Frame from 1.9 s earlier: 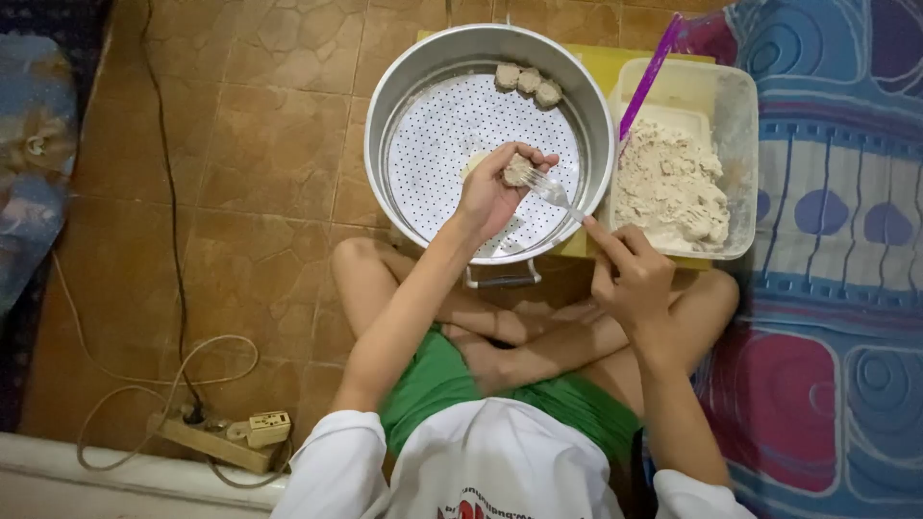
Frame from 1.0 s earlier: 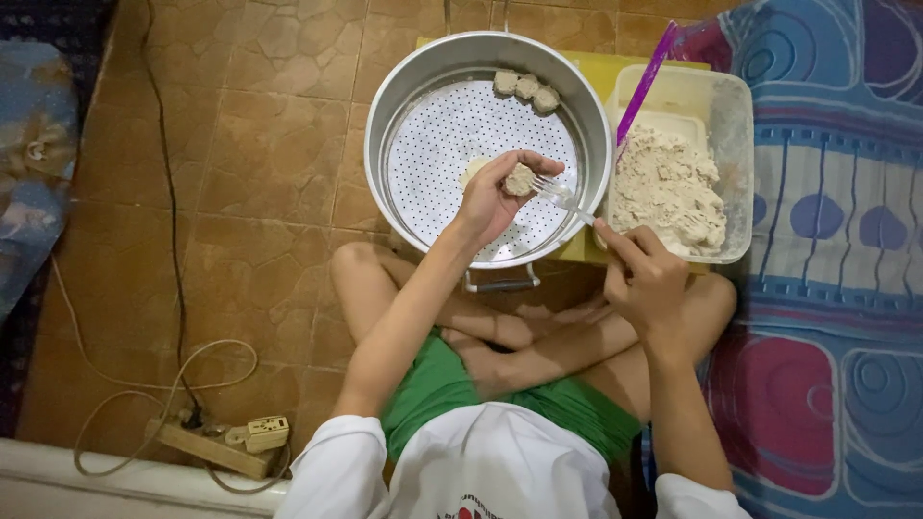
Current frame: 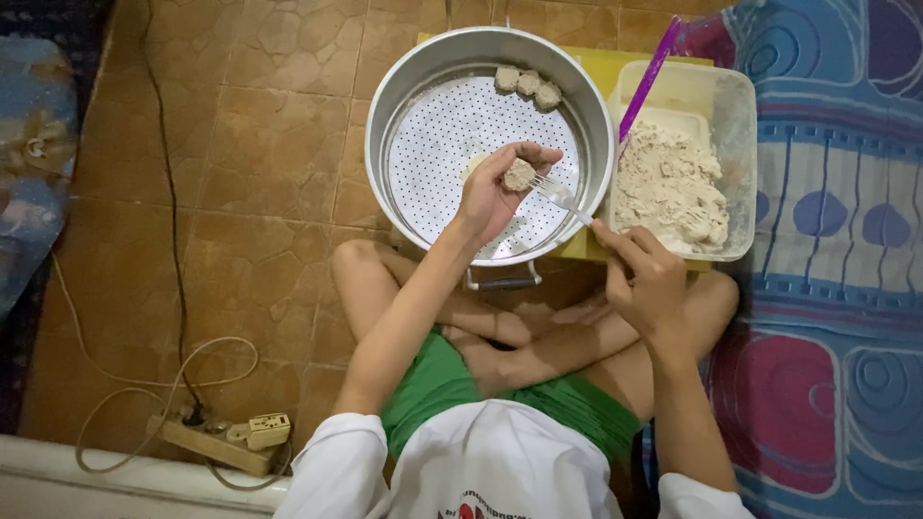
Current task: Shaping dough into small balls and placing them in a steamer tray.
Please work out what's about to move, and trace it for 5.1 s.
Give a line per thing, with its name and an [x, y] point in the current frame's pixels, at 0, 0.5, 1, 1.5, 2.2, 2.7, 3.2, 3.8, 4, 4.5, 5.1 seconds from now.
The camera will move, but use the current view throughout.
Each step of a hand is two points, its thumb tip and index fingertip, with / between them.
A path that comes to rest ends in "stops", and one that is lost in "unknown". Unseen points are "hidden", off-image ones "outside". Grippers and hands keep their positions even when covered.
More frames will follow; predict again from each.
metal fork: [573, 209] [573, 209] [562, 204] [562, 200] [559, 200] [561, 209] [556, 207] [545, 216] [546, 214] [558, 211] [570, 207]
left hand: [509, 145]/[536, 144] [506, 146]/[540, 140] [499, 147]/[522, 149] [502, 146]/[527, 150] [506, 148]/[532, 152] [487, 138]/[516, 144] [496, 149]/[508, 141] [498, 153]/[509, 147] [499, 151]/[512, 148] [497, 147]/[509, 140] [491, 142]/[511, 141]
right hand: [613, 248]/[591, 227] [608, 244]/[587, 223] [596, 244]/[576, 222] [591, 238]/[572, 217] [591, 238]/[571, 217] [594, 245]/[575, 226] [587, 247]/[569, 225] [577, 250]/[554, 229] [580, 246]/[557, 225] [590, 245]/[569, 227] [599, 242]/[580, 219]

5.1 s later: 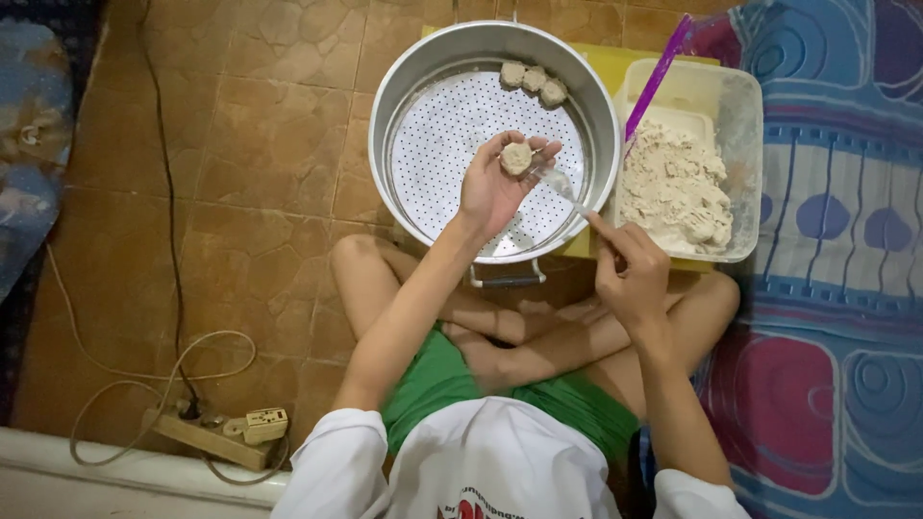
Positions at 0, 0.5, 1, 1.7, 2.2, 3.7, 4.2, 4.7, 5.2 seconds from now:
right hand: [604, 240]/[586, 216] [595, 238]/[578, 221] [598, 237]/[579, 218] [611, 237]/[593, 214] [593, 244]/[575, 226] [594, 246]/[575, 225] [607, 236]/[588, 214] [583, 242]/[566, 221] [586, 239]/[569, 216]

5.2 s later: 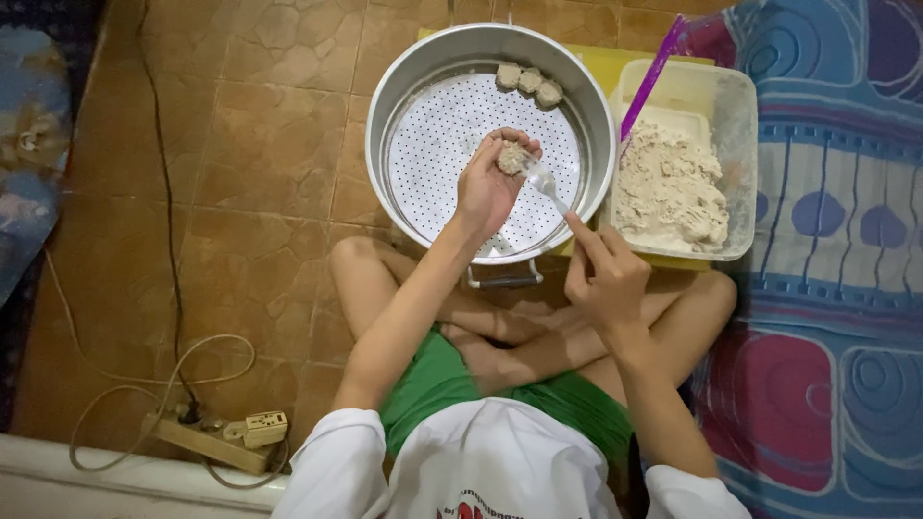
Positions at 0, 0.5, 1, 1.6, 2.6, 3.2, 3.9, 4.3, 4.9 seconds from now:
left hand: [495, 139]/[512, 131] [497, 140]/[516, 133] [498, 142]/[519, 137] [500, 145]/[518, 137] [484, 133]/[512, 129] [474, 132]/[505, 135] [471, 128]/[500, 132] [479, 132]/[505, 128] [493, 142]/[510, 136]
right hand: [582, 240]/[565, 218] [586, 231]/[569, 211] [589, 233]/[572, 207] [583, 238]/[565, 219] [581, 234]/[566, 208] [557, 242]/[544, 217] [571, 243]/[557, 220] [578, 239]/[563, 214] [569, 245]/[554, 224]

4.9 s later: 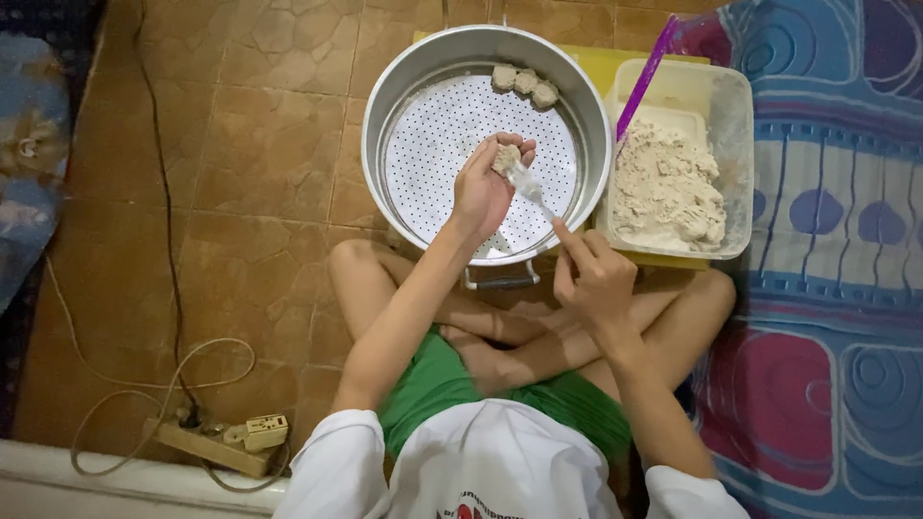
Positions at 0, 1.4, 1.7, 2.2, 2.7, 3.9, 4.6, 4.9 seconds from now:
metal fork: [545, 209] [654, 171] [654, 171] [648, 173] [648, 175] [662, 177] [657, 184] [658, 184]
small round dumpling: [505, 160] [489, 70] [489, 67] [494, 66] [494, 66] [499, 73] stops
left hand: [491, 142]/[508, 137] [484, 98]/[475, 62] [485, 88]/[473, 65] [482, 75]/[488, 56] [488, 85]/[481, 64] [505, 188]/[515, 151] [488, 189]/[504, 170] [490, 185]/[504, 170]
right hand: [567, 245]/[552, 224] [663, 212]/[661, 185] stops

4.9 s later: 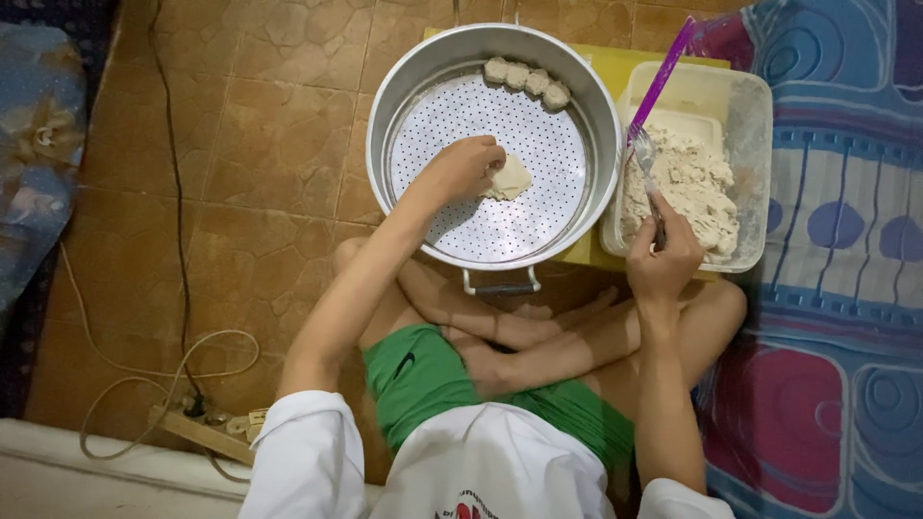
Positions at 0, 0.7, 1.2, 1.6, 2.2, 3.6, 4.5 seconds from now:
metal fork: [649, 183] [650, 184] [673, 177] [681, 195] [690, 202] [688, 198] [567, 192]
square dumpling wrapper: [508, 174] [513, 175] [506, 156] [501, 125] [493, 130] [521, 155] [524, 155]
left hand: [484, 182]/[499, 167] [499, 192]/[504, 169] [495, 147]/[498, 151] [501, 103]/[500, 106] [490, 109]/[510, 100] [516, 142]/[539, 124] [524, 149]/[536, 120]
right hand: [653, 214]/[651, 191] [652, 214]/[649, 191] [680, 216]/[680, 187] [706, 230]/[694, 207] [708, 210]/[716, 209] [697, 212]/[701, 215] [590, 222]/[572, 200]

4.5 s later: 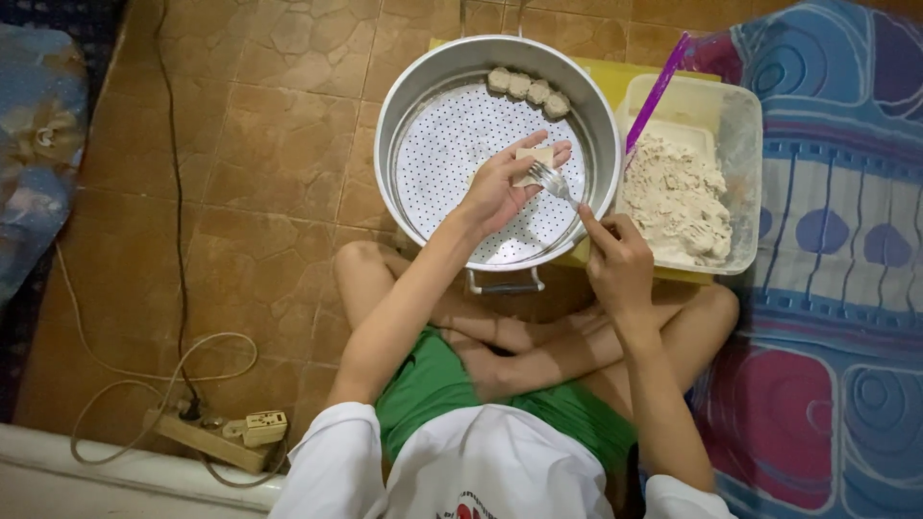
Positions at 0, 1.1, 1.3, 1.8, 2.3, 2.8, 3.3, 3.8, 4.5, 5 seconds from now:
metal fork: [571, 200] [574, 205] [575, 204] [683, 203] [687, 217] [673, 213] [664, 207] [578, 197] [582, 199] [586, 199]
left hand: [530, 158]/[540, 131] [527, 160]/[532, 120] [527, 159]/[534, 121] [521, 157]/[543, 143] [528, 165]/[532, 120] [527, 173]/[550, 145] [530, 163]/[555, 141] [533, 158]/[559, 144] [533, 166]/[547, 126] [532, 166]/[547, 125]
right hand: [594, 230]/[577, 208] [601, 237]/[582, 211] [602, 240]/[584, 211] [713, 233]/[708, 210] [704, 226]/[714, 222] [687, 225]/[690, 225] [677, 231]/[673, 212] [604, 225]/[585, 204] [603, 226]/[590, 207] [610, 226]/[593, 206]

